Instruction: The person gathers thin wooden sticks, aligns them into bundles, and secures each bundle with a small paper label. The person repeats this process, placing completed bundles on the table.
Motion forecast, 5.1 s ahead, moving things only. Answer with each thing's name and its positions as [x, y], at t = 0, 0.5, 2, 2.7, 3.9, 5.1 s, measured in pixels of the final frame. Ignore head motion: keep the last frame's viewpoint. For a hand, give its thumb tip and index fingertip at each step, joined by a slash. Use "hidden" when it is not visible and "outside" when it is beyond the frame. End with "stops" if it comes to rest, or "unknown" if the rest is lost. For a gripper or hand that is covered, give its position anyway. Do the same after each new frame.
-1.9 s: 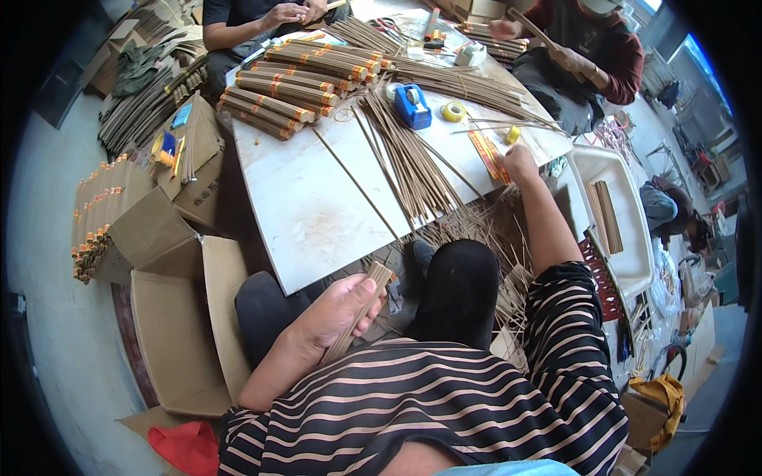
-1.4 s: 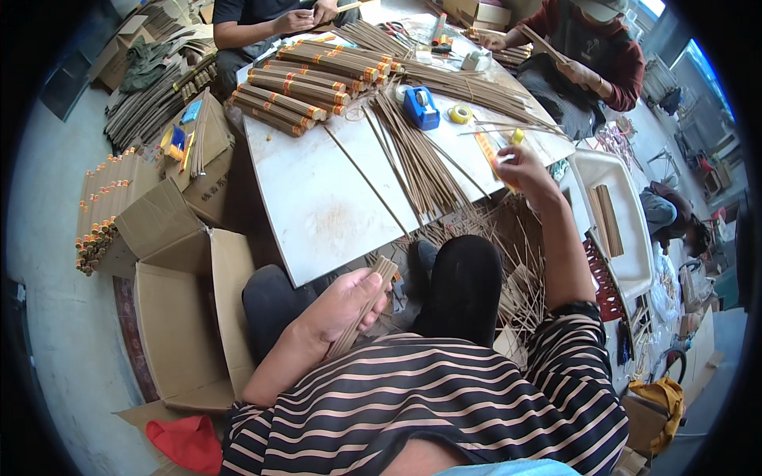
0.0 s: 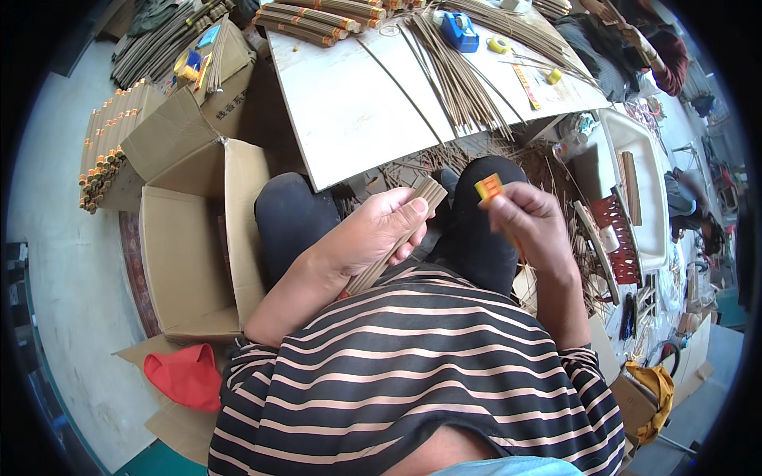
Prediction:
bundle of thin wooden sticks: [391, 246] [378, 260] [390, 259] [396, 254] [418, 249] [426, 258]
red and yellow paper label: [489, 189] [435, 195] [441, 195] [442, 192] [449, 204] [460, 219]
left hand: [427, 199]/[432, 217] [429, 197]/[437, 210] [427, 189]/[437, 218] [427, 187]/[438, 215] [441, 209]/[406, 171] [459, 223]/[462, 247]
right hand: [489, 202]/[486, 209] [443, 200]/[444, 216] [436, 205]/[444, 219] [436, 199]/[452, 193] [448, 225]/[437, 205] [464, 235]/[450, 215]

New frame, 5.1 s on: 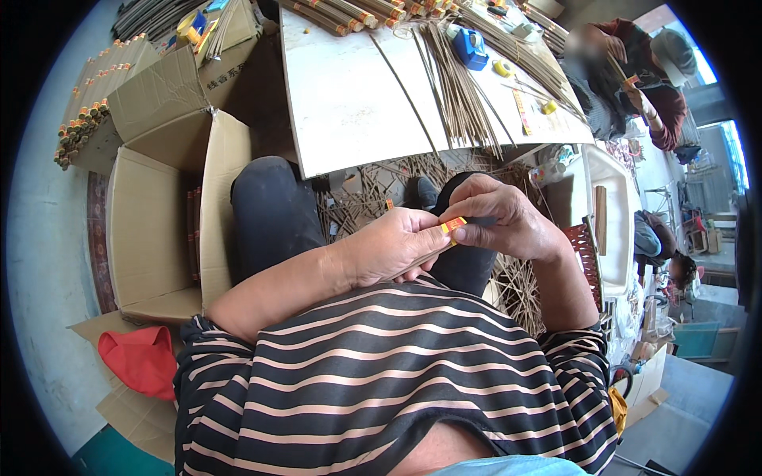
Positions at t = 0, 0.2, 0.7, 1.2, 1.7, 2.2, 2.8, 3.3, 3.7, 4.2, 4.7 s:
bundle of thin wooden sticks: [414, 261] [416, 261] [406, 259] [392, 253] [382, 251] [375, 249] [383, 248] [377, 245] [374, 245] [383, 242] [380, 238]
red and yellow paper label: [452, 226] [461, 229] [460, 240] [448, 231] [428, 198] [423, 200] [443, 217] [427, 187] [429, 193] [433, 197] [436, 184]
left hand: [451, 230]/[449, 253] [452, 230]/[451, 254] [440, 205]/[445, 246] [432, 202]/[441, 235] [423, 194]/[420, 205] [413, 184]/[425, 203] [432, 190]/[438, 209] [426, 180]/[430, 195] [417, 177]/[431, 194] [419, 173]/[441, 207] [426, 183]/[433, 198]
right hand: [456, 242]/[444, 221] [458, 242]/[446, 222] [460, 244]/[449, 228] [455, 250]/[453, 226] [425, 210]/[430, 216] [427, 211]/[430, 214] [474, 179]/[460, 176] [433, 198]/[430, 211] [434, 201]/[435, 212] [433, 203]/[431, 177] [431, 202]/[439, 181]

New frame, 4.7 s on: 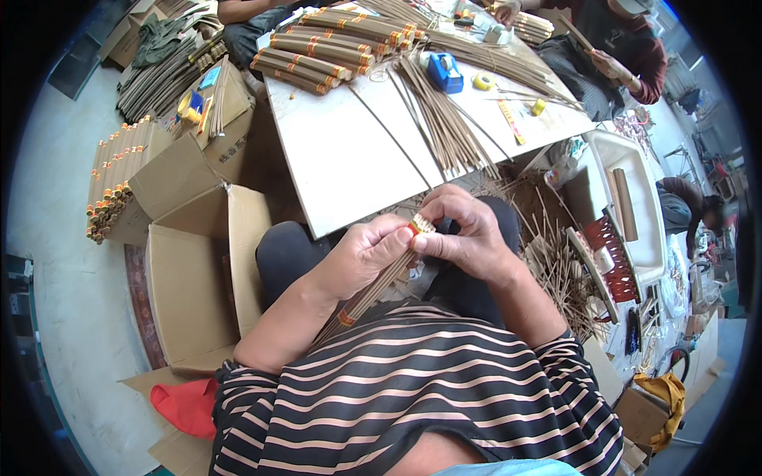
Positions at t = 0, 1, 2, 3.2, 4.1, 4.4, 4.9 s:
bundle of thin wooden sticks: [375, 287] [366, 235] [361, 229] [351, 280] [360, 272] [355, 275] [351, 271]
red and yellow paper label: [418, 228] [396, 192] [390, 187] [385, 201] [390, 200] [389, 203] [390, 209]
left hand: [405, 231]/[422, 240] [389, 186]/[403, 202] [383, 181]/[396, 201] [398, 214]/[399, 212] [401, 216]/[400, 215] [400, 216]/[402, 216] [369, 194]/[397, 221]
right hand: [414, 247]/[422, 224] [458, 76]/[467, 78] [462, 87]/[463, 89] [393, 211]/[400, 206] [400, 206]/[416, 201] [396, 210]/[413, 204] [392, 214]/[404, 211]

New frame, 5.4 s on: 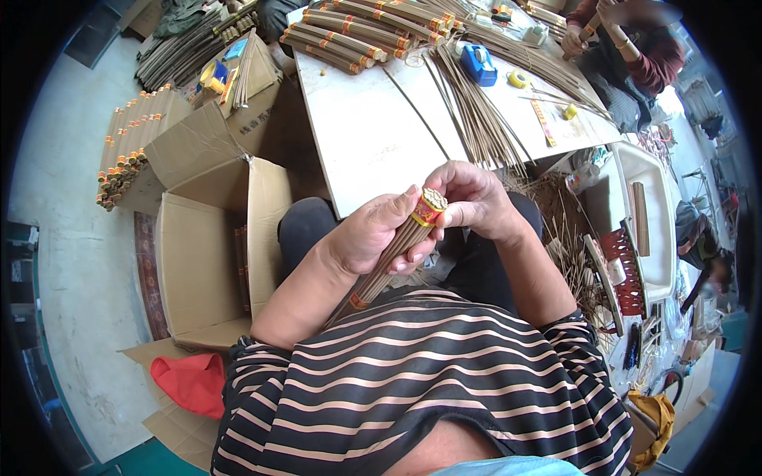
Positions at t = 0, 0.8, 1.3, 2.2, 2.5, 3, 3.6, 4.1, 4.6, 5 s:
bundle of thin wooden sticks: [383, 264] [328, 143] [455, 64] [330, 115] [352, 189] [365, 197] [369, 188] [364, 130] [362, 139] [394, 149]
red and yellow paper label: [427, 211] [180, 69] [387, 174] [427, 272] [441, 306] [435, 309] [451, 292] [434, 282] [414, 271] [437, 274]
left hand: [408, 182]/[440, 233] [126, 123]/[231, 41] [363, 183]/[369, 178] [334, 101]/[306, 82] [283, 89]/[292, 82] [305, 80]/[319, 73] [318, 78]/[318, 78] [374, 16]/outside [369, 31]/[356, 9] [238, 45]/[276, 17]
right hand: [438, 221]/[428, 194] [438, 278]/[411, 245] [421, 67]/[429, 63] [352, 154]/[376, 148] [352, 227]/[369, 221] [357, 234]/[368, 224] [355, 218]/[368, 211] [335, 158]/[341, 126] [324, 156]/[342, 156] [352, 153]/[364, 152]

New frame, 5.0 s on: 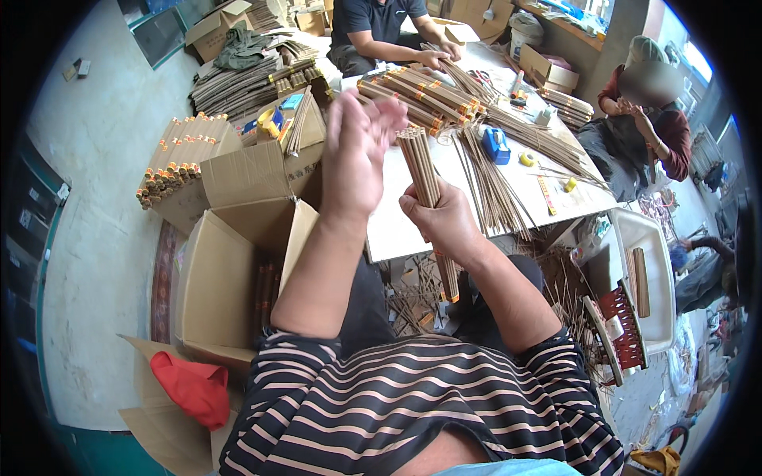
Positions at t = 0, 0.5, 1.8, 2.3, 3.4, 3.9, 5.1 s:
bundle of thin wooden sticks: [430, 200] [426, 190] [413, 169] [411, 166] [389, 246] [413, 322] [432, 310]
red and yellow paper label: [454, 299] hidden hidden [426, 232] hidden hidden hidden
left hand: [357, 103]/[370, 89] [452, 130]/[444, 129] [432, 109]/[416, 121] [435, 128]/[425, 138] [437, 208]/[427, 209] [451, 307]/[446, 303] [465, 274]/[472, 292]
right hand: [400, 199]/[408, 200] [396, 192]/[401, 173] [384, 185]/[389, 173] [388, 178]/[394, 161] [431, 211]/[451, 167] [455, 263]/[459, 266] [468, 257]/[460, 272]

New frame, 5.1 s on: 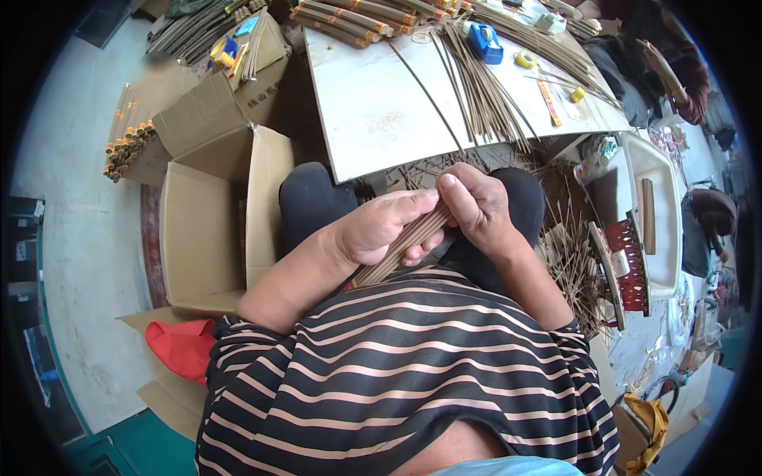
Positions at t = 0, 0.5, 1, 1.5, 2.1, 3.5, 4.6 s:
bundle of thin wooden sticks: [401, 244] [406, 241] [415, 224] [418, 200] hidden [403, 201] [393, 231]
red and yellow paper label: hidden hidden hidden [549, 95] [540, 99] [478, 152] [426, 227]
left hand: [441, 199]/[453, 221] [436, 192]/[446, 226] [436, 179]/[452, 219] [437, 168]/[442, 197] unknown
right hand: [446, 176]/[438, 194] [443, 202]/[433, 198] [442, 205]/[439, 190] [546, 102]/[552, 105] [545, 111]/[551, 109] [494, 161]/[486, 160] [437, 235]/[438, 225]

